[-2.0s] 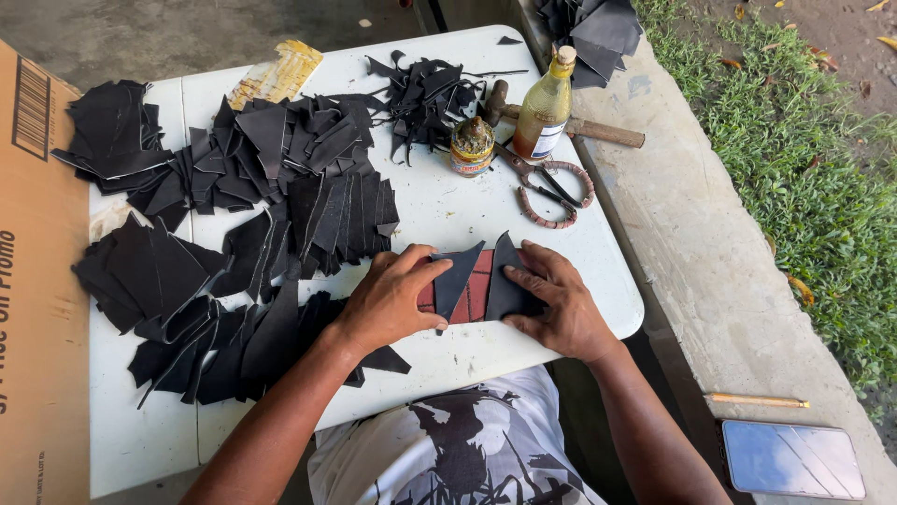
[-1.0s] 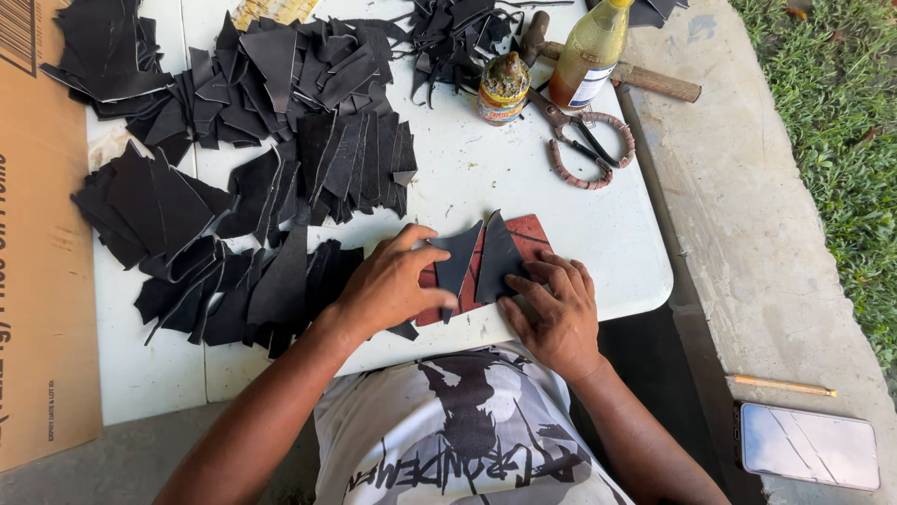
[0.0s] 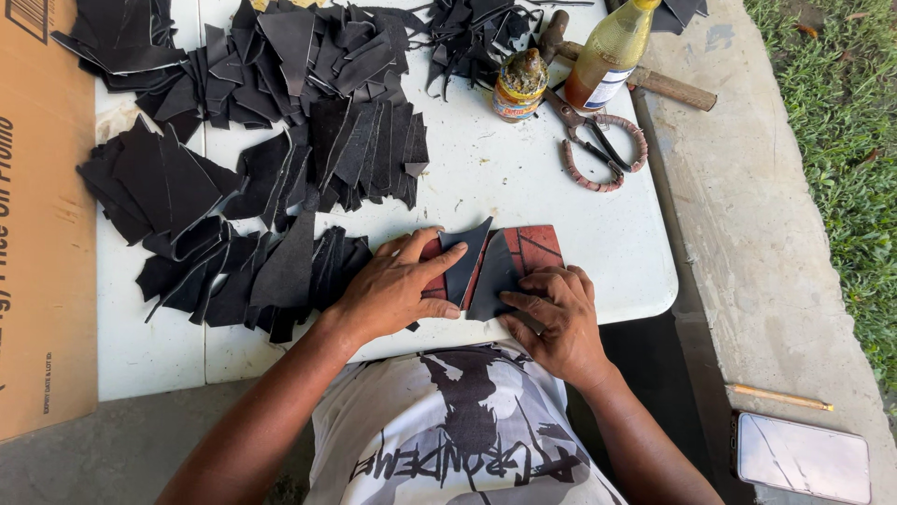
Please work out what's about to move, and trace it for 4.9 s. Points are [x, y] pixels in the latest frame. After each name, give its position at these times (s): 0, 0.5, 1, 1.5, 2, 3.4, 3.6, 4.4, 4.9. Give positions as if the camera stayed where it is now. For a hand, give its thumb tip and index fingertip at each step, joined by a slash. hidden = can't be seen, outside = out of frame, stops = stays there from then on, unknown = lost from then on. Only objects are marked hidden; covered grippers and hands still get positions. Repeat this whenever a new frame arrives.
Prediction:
left hand: [457, 321]/[460, 250] [458, 305]/[456, 249] [461, 308]/[451, 250] [459, 309]/[450, 252] [463, 291]/[467, 237] [478, 239]/[464, 228] [480, 241]/[464, 229] [482, 238]/[471, 227] [475, 254]/[471, 221]
right hand: [501, 321]/[505, 298] [504, 315]/[522, 274] [503, 315]/[520, 275] [502, 316]/[521, 271] [492, 293]/[513, 251] [504, 236]/[495, 242] [505, 234]/[498, 241] [495, 241]/[500, 237] [500, 260]/[499, 244]

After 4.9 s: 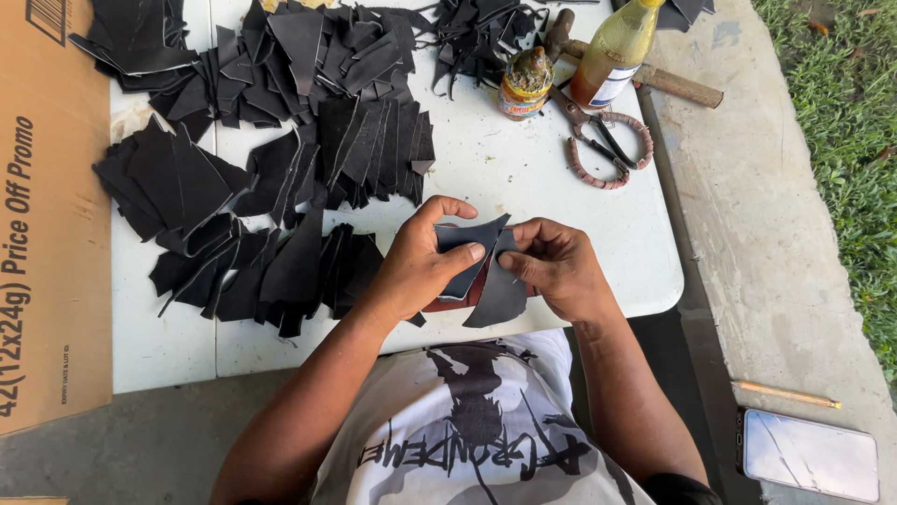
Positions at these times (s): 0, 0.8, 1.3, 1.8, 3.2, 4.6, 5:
black leather piece with a concave edge: [467, 250] [467, 258] [476, 248] [480, 241] [492, 215] [501, 218] [494, 224]
black triangular leather piece: [500, 288] [495, 293] [505, 276] [512, 272] [533, 236] [536, 237] [531, 243]
left hand: [479, 252]/[474, 220] [479, 261]/[469, 226] [490, 249]/[478, 213] [484, 261]/[474, 220] [494, 258]/[490, 219] [489, 265]/[493, 224] [489, 268]/[488, 223]
right hand: [504, 258]/[503, 243] [500, 270]/[503, 257] [507, 269]/[506, 250] [510, 271]/[515, 256] [517, 267]/[512, 240] [518, 278]/[511, 256] [512, 278]/[508, 258]

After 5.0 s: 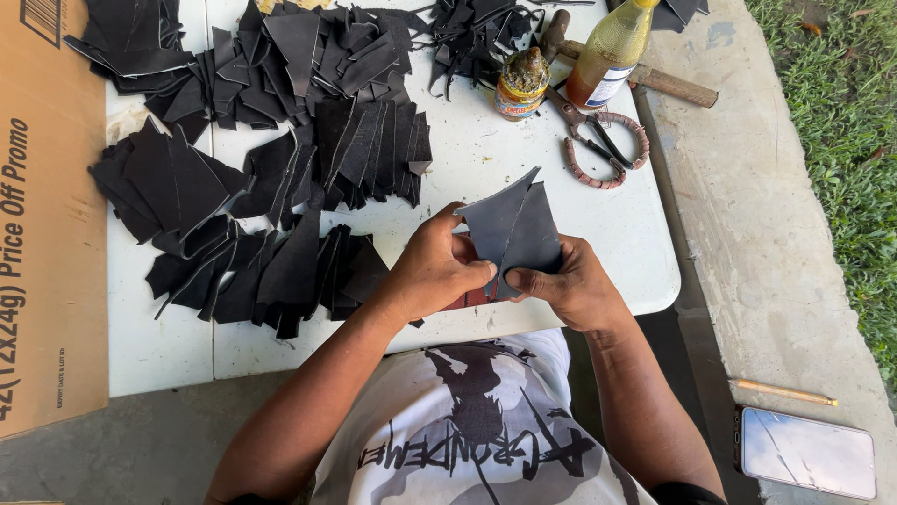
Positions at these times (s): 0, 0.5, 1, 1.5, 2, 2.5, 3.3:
black leather piece with a concave edge: [493, 223] [500, 209] [500, 202] [497, 205] [487, 215] [485, 219] [483, 223]

